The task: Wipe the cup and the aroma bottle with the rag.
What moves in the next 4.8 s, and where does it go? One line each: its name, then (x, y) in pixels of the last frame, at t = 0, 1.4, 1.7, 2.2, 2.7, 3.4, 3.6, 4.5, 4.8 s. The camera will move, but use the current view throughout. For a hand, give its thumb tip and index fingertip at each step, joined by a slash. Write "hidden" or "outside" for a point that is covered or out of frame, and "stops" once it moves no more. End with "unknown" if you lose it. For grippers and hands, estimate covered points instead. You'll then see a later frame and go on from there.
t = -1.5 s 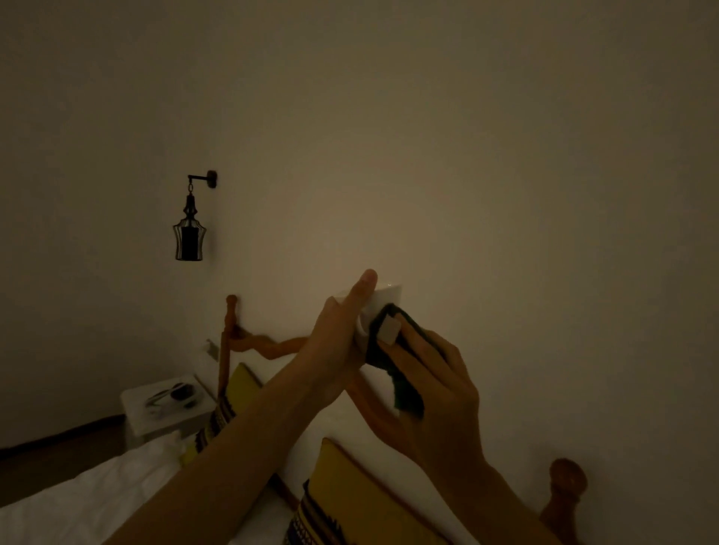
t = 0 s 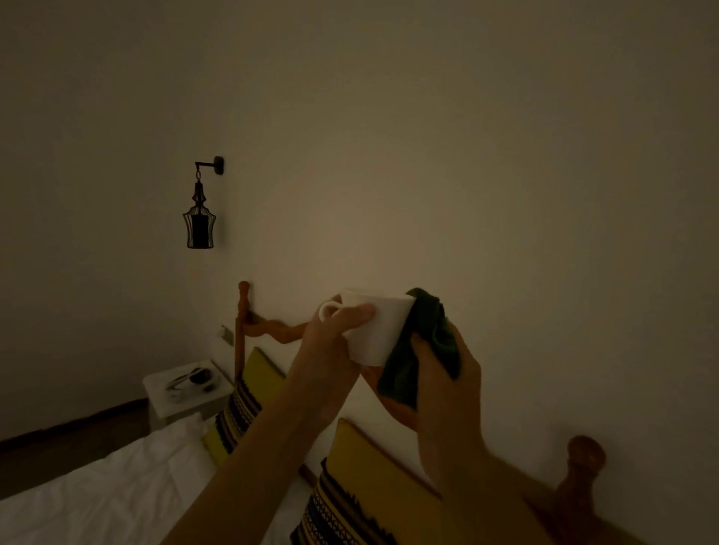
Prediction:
white cup with handle: (374, 327) (402, 307) (397, 315) (398, 339) (421, 335) (384, 344) (384, 345) (386, 358) (330, 319)
dark green rag: (418, 343) (463, 324) (456, 328) (454, 331) (472, 331) (449, 337) (441, 343) (430, 351) (408, 368)
left hand: (375, 307)/(378, 306) (452, 295)/(421, 294) (438, 303)/(438, 319) (419, 338)/(428, 308) (437, 316)/(440, 306) (415, 326)/(399, 314) (412, 325)/(408, 312) (415, 353)/(405, 329) (337, 300)/(335, 290)
right hand: (413, 332)/(419, 308) (457, 309)/(477, 275) (440, 315)/(473, 280) (449, 309)/(438, 274) (452, 323)/(477, 281) (445, 313)/(422, 312) (427, 321)/(425, 304) (438, 312)/(416, 339) (439, 315)/(396, 341)

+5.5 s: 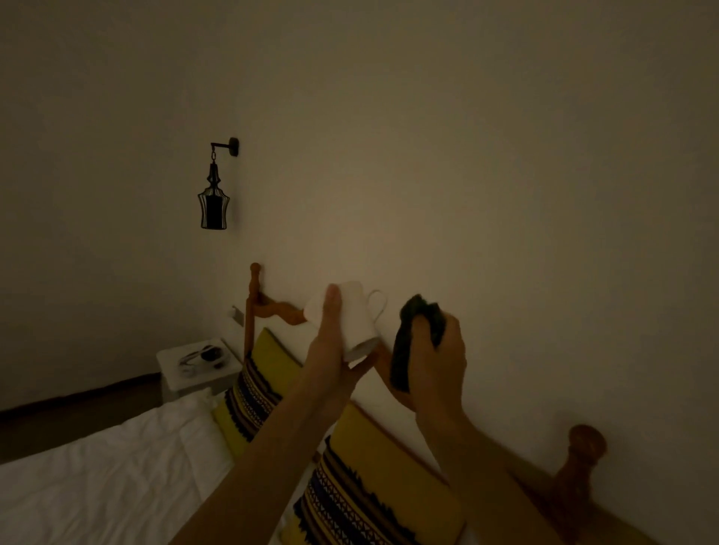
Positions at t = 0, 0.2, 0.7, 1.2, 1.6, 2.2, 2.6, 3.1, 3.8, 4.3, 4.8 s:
white cup with handle: (345, 321) (343, 311) (352, 325) (318, 443) outside outside outside outside outside hidden hidden
dark green rag: (413, 335) (387, 356) (386, 387) (359, 495) outside outside outside outside (398, 493) (474, 363) (503, 356)
white no-smoking sign: hidden hidden hidden outside outside outside outside outside (376, 483) (455, 353) (479, 304)
left hand: (340, 296)/(359, 296) (336, 287)/(366, 296) (369, 309)/(367, 313) (340, 446)/(318, 421) outside outside outside outside (377, 490)/(391, 495) (447, 349)/(461, 347) (462, 300)/(480, 302)
right hand: (414, 315)/(421, 308) (380, 345)/(394, 328) (379, 365)/(381, 353) (362, 463)/(367, 457) outside outside outside outside (397, 467)/(399, 457) (470, 342)/(472, 334) (484, 340)/(486, 326)

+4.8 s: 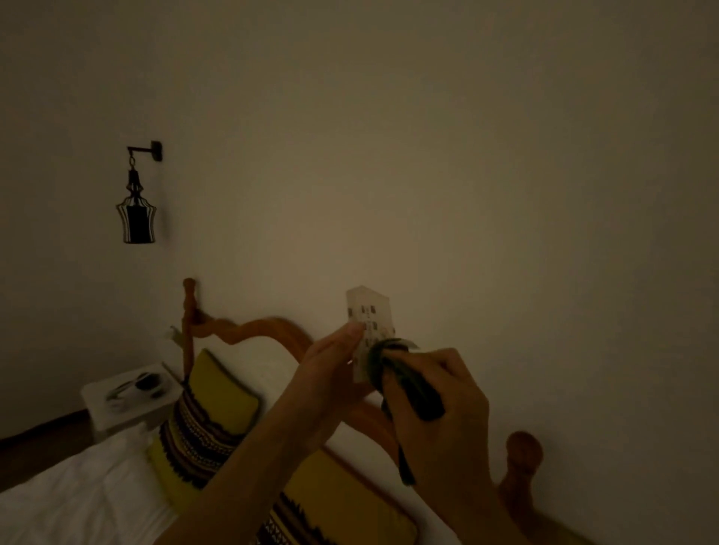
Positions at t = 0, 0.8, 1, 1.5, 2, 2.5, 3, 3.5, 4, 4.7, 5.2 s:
dark green rag: (404, 388) (428, 360) (438, 315) (418, 357) (450, 356) (471, 332) (452, 336) (417, 350) (404, 337) (388, 401) (393, 388)
white no-smoking sign: (371, 328) (392, 308) (415, 333) (369, 304) (405, 333) (428, 346) (409, 349) (401, 364) (390, 366) (339, 343) (344, 351)
left hand: (360, 321)/(387, 318) (375, 299)/(408, 297) (396, 316)/(429, 322) (354, 294)/(385, 291) (402, 319)/(416, 309) (418, 343)/(427, 330) (409, 345)/(407, 329) (399, 328)/(419, 327) (365, 319)/(408, 320) (302, 303)/(352, 308) (342, 312)/(359, 336)
right hand: (381, 371)/(387, 350) (407, 339)/(411, 321) (424, 278)/(425, 270) (395, 325)/(399, 311) (429, 320)/(433, 298) (459, 286)/(453, 285) (443, 295)/(439, 300) (403, 304)/(400, 309) (388, 292)/(389, 288) (376, 360)/(372, 360) (382, 340)/(377, 349)

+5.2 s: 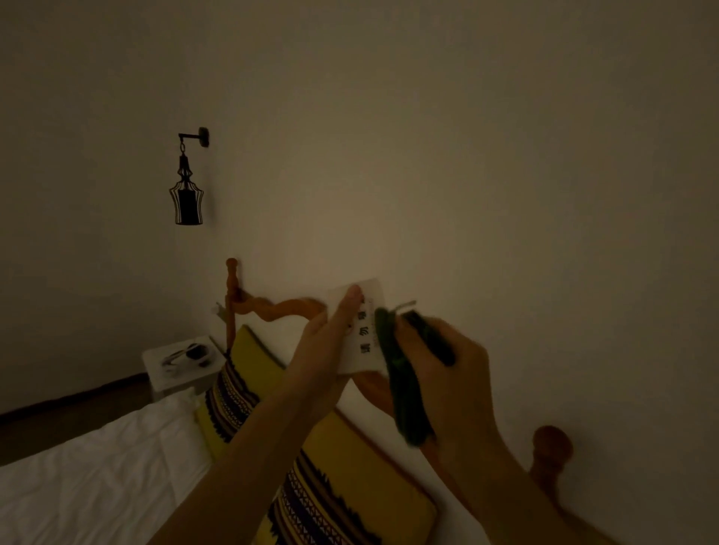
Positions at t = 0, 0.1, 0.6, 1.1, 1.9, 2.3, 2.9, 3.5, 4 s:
dark green rag: (407, 369) (404, 391) (406, 339) (401, 345) (359, 400) (379, 384) (340, 513) outside outside
white no-smoking sign: (357, 328) (350, 323) (366, 332) (350, 339) (345, 355) (328, 370) (269, 481) outside outside
left hand: (360, 292)/(376, 316) (355, 285)/(374, 300) (394, 317)/(392, 331) (390, 332)/(391, 327) (339, 334)/(369, 348) (327, 349)/(337, 356) (272, 457)/(271, 463) outside outside
right hand: (398, 321)/(393, 329) (393, 343)/(388, 342) (396, 305)/(402, 291) (384, 318)/(389, 301) (344, 400)/(348, 373) (371, 356)/(375, 340) (321, 481)/(325, 481) outside outside

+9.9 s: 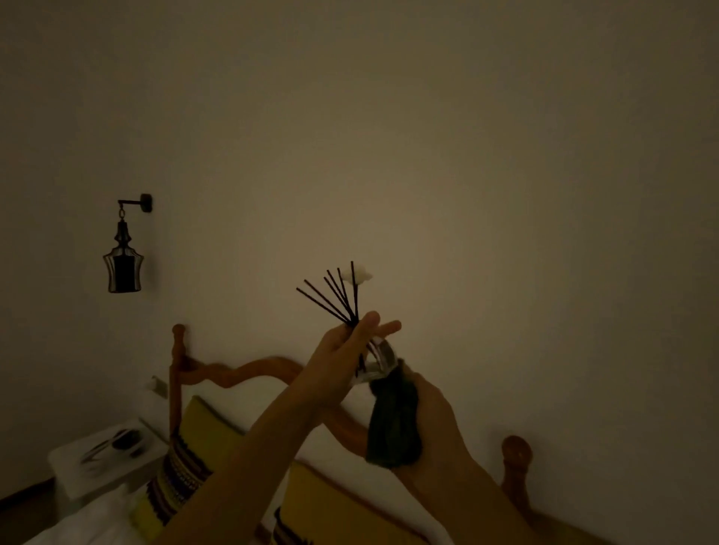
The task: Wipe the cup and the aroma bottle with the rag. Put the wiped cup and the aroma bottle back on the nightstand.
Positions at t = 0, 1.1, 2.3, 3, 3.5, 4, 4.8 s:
dark green rag: (393, 418) outside outside hidden hidden hidden hidden
glass aroma bottle with reeds and white flower: (374, 358) outside outside outside hidden hidden hidden
left hand: (377, 319)/(392, 328) outside outside unknown
right hand: (398, 370)/(378, 373) outside outside unknown

